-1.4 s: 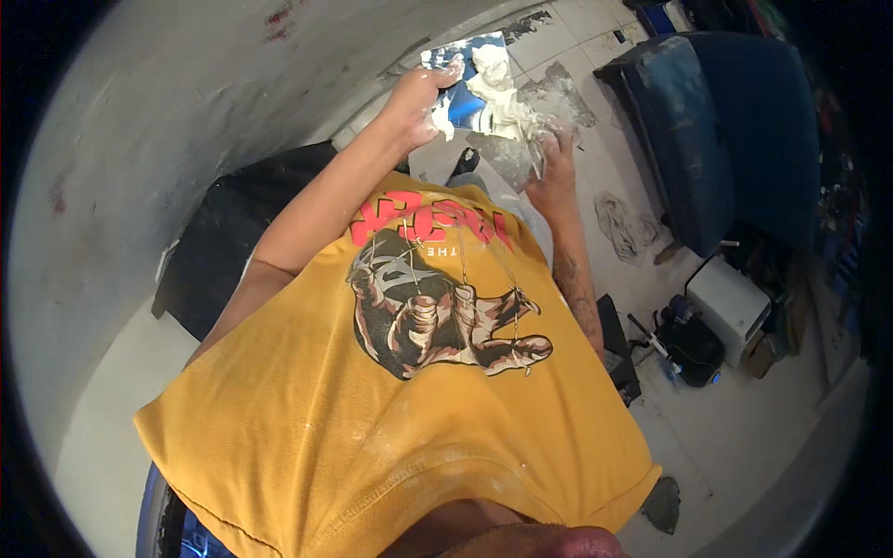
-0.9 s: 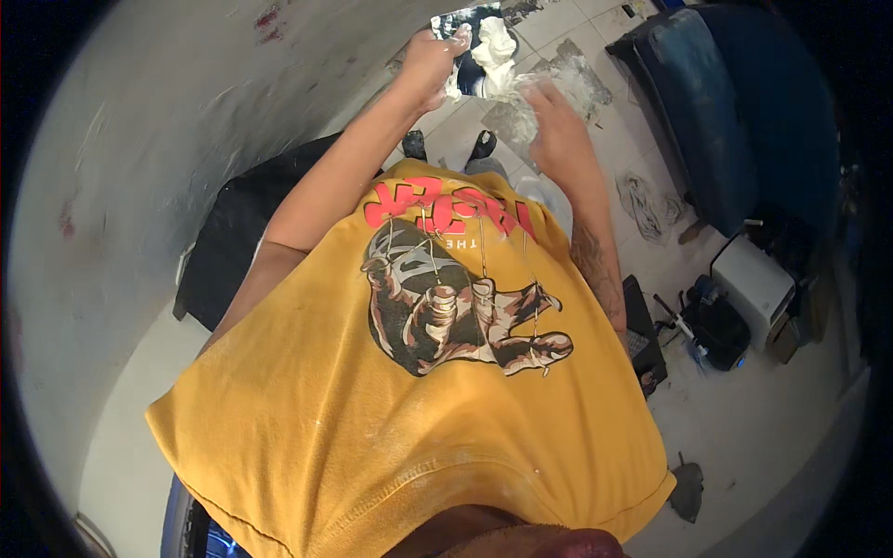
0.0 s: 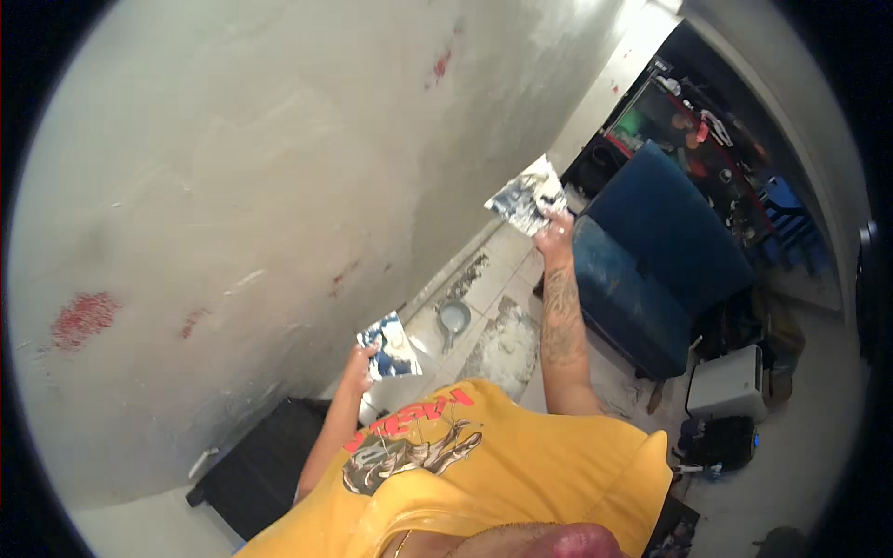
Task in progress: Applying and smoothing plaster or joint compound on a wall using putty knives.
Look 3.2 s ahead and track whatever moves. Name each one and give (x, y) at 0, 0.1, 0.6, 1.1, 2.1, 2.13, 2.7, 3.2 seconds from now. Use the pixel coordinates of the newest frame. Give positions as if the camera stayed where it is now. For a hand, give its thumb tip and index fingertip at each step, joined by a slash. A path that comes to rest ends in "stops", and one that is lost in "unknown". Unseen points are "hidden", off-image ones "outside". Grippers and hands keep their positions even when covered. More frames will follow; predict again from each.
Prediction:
blue steel putty knife loaded with plaster: (388, 349) (391, 342) (388, 327) (392, 332) (380, 351) stops
plaster-smeared steel putty knife: (527, 197) (537, 143) outside outside outside outside hidden outside
left hand: (382, 347)/(389, 338) (383, 342)/(390, 334) (375, 329)/(380, 323) (384, 331)/(387, 324) (371, 356)/(371, 361) (367, 357)/(367, 362) (385, 356)/(385, 361) (386, 341)/(388, 348)
right hand: (545, 210)/(543, 194) (559, 152)/(553, 138) outside unknown

